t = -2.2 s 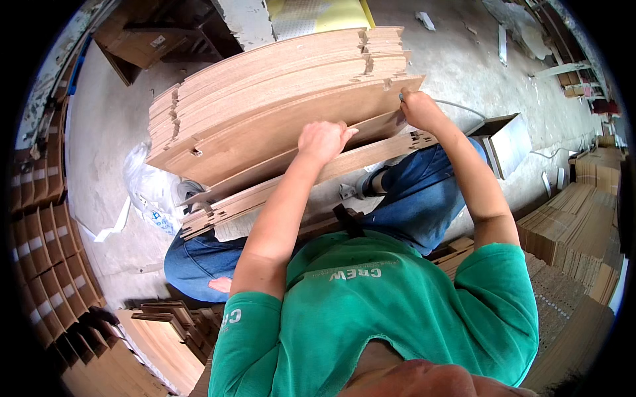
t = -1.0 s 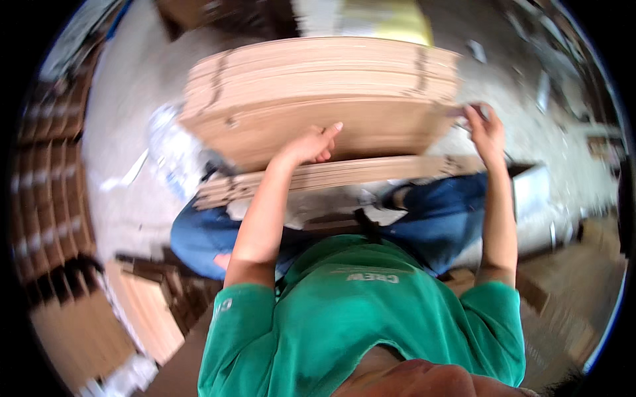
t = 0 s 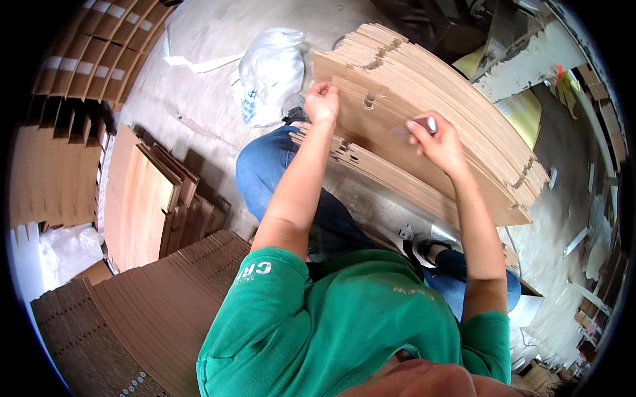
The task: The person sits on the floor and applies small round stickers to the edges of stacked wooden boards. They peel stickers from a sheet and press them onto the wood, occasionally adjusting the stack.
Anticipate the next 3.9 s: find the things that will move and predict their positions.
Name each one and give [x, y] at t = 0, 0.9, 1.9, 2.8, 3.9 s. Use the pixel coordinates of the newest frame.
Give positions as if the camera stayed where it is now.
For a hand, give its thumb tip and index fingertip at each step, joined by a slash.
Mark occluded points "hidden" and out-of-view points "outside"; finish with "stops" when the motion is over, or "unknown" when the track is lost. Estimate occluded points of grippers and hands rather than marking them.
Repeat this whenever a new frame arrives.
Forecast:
folded sandpaper strip: [413, 127] [400, 61] [374, 86] [371, 112] [381, 105]
left hand: [334, 87]/[328, 86] [341, 96]/[334, 96] [343, 97]/[339, 98] [341, 98]/[337, 98] [345, 97]/[335, 94]
right hand: [410, 124]/[412, 126] [405, 55]/[409, 56] [379, 73]/[384, 71] [374, 95]/[377, 96] [393, 105]/[381, 100]

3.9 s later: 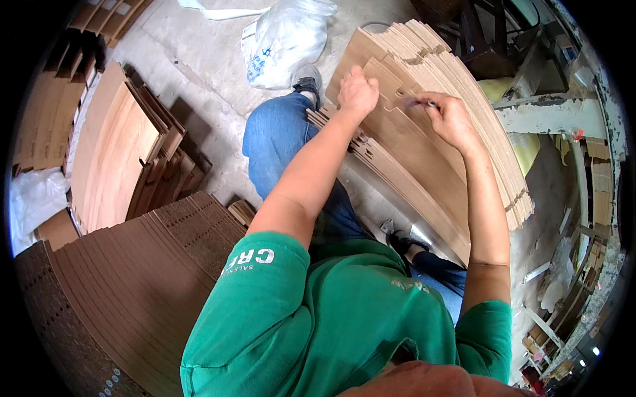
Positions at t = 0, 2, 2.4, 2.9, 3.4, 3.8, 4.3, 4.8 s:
folded sandpaper strip: [415, 102] [408, 85] [402, 117] [396, 105] [391, 105] [444, 115] [518, 251] [491, 236]
thin notched plywood board: [413, 149] [414, 148] [415, 151] [412, 151] [413, 151] [419, 154] [440, 181] [436, 179]
left hand: [372, 81]/[362, 75] [372, 82]/[362, 78] [374, 82]/[363, 78] [376, 83]/[362, 76] [371, 88]/[364, 79] [367, 90]/[363, 81] [405, 141]/[409, 116] [466, 217]/[468, 203]
right hand: [427, 106]/[416, 97] [414, 77]/[416, 74] [408, 123]/[407, 119] [395, 107]/[401, 104] [399, 103]/[400, 97] [447, 113]/[449, 109] [522, 250]/[520, 251] [492, 241]/[490, 241]

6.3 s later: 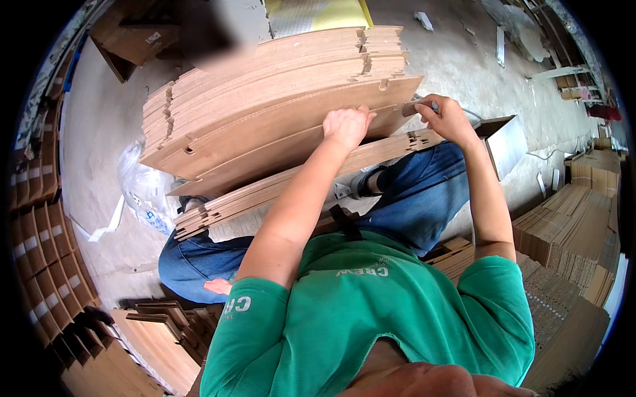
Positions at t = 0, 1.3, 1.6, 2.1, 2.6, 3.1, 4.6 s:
folded sandpaper strip: [416, 107] [410, 115] [414, 94] [409, 81] [408, 114] [402, 103] [321, 139]
thin notched plywood board: [284, 123] [284, 123] [284, 123] [284, 123] [284, 123] [284, 123] [276, 137]
left hand: [373, 116]/[360, 118] [378, 121]/[363, 123] [375, 119]/[362, 121] [375, 118]/[361, 120] [376, 118]/[363, 118] [377, 119]/[363, 121] [169, 160]/[172, 167]
right hand: [419, 109]/[419, 107] [409, 106]/[412, 106] [416, 87]/[420, 90] [413, 75]/[416, 76] [423, 123]/[413, 122] [407, 105]/[400, 105] [323, 146]/[320, 137]

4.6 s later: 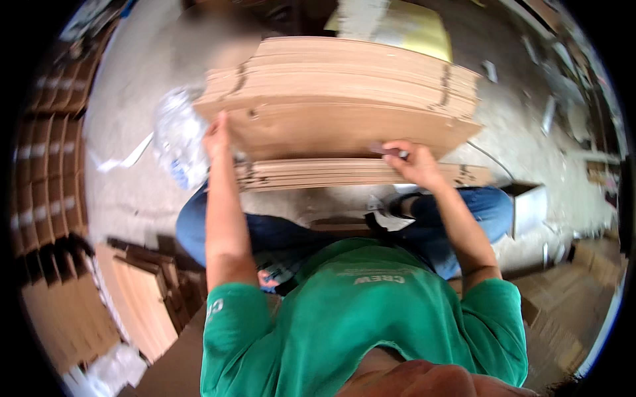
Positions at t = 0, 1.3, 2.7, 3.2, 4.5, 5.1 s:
folded sandpaper strip: [387, 151] [461, 148] [482, 118] [461, 155] [478, 163] [466, 155]
thin notched plywood board: [330, 132] [352, 145] [356, 149] [349, 154] [353, 149] [354, 149]
left hand: [223, 115]/[221, 123] [417, 144]/[412, 129] [418, 148]/[410, 143] stops
right hand: [386, 157]/[385, 148] [461, 146]/[461, 150] [483, 127]/[483, 129] [464, 152]/[464, 152] [474, 167]/[475, 166] [471, 148]/[473, 153]

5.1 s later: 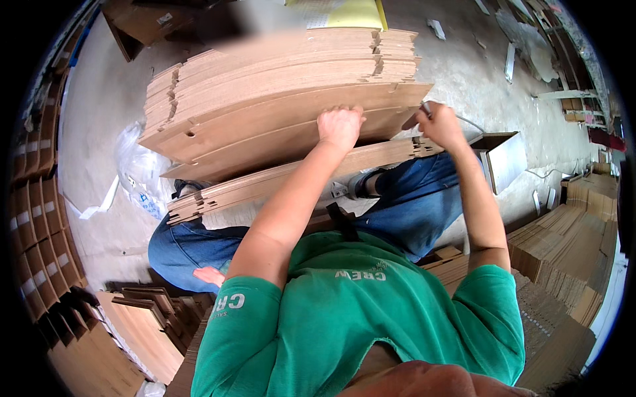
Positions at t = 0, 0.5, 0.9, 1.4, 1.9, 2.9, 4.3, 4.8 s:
folded sandpaper strip: [415, 118] [403, 113] [434, 71] [413, 84] [403, 94] [262, 103] [231, 102] [404, 101]
thin notched plywood board: [298, 142] [297, 147] [298, 147] [299, 145] [276, 149] [257, 145] [269, 137] [289, 141]
left hand: [364, 120]/[354, 118] [364, 126]/[355, 125] [365, 129]/[356, 127] [365, 126]/[356, 124] [366, 123]/[366, 123] [263, 127]/[256, 111] [273, 122]/[262, 118] [287, 127]/[275, 131]
right hand: [419, 109]/[423, 114] [401, 93]/[403, 96] [437, 62]/[441, 70] [416, 79]/[418, 86] [405, 79]/[410, 90] [273, 96]/[268, 88] [237, 110]/[240, 109] [409, 90]/[409, 100]

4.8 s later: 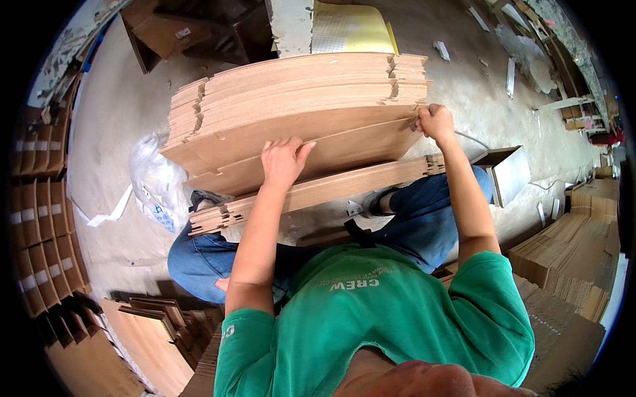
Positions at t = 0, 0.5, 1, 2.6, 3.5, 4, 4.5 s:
folded sandpaper strip: [417, 122] [447, 94] [489, 112] [375, 79] [360, 101] [355, 89] hidden
bundle of notched plywood boards: [320, 190] [321, 182] [314, 149] [323, 139] [302, 166] [298, 159] [302, 156]
left hand: [312, 146]/[299, 149] [327, 189]/[306, 162] [297, 159]/[280, 133] [318, 106]/[309, 86] [223, 209]/[220, 201] [217, 188]/[211, 184] [264, 162]/[260, 161]
right hand: [422, 112]/[422, 121] [457, 94]/[452, 94] [499, 117]/[494, 115] [383, 90]/[380, 71] [376, 103]/[376, 95] [371, 93]/[371, 86] unknown

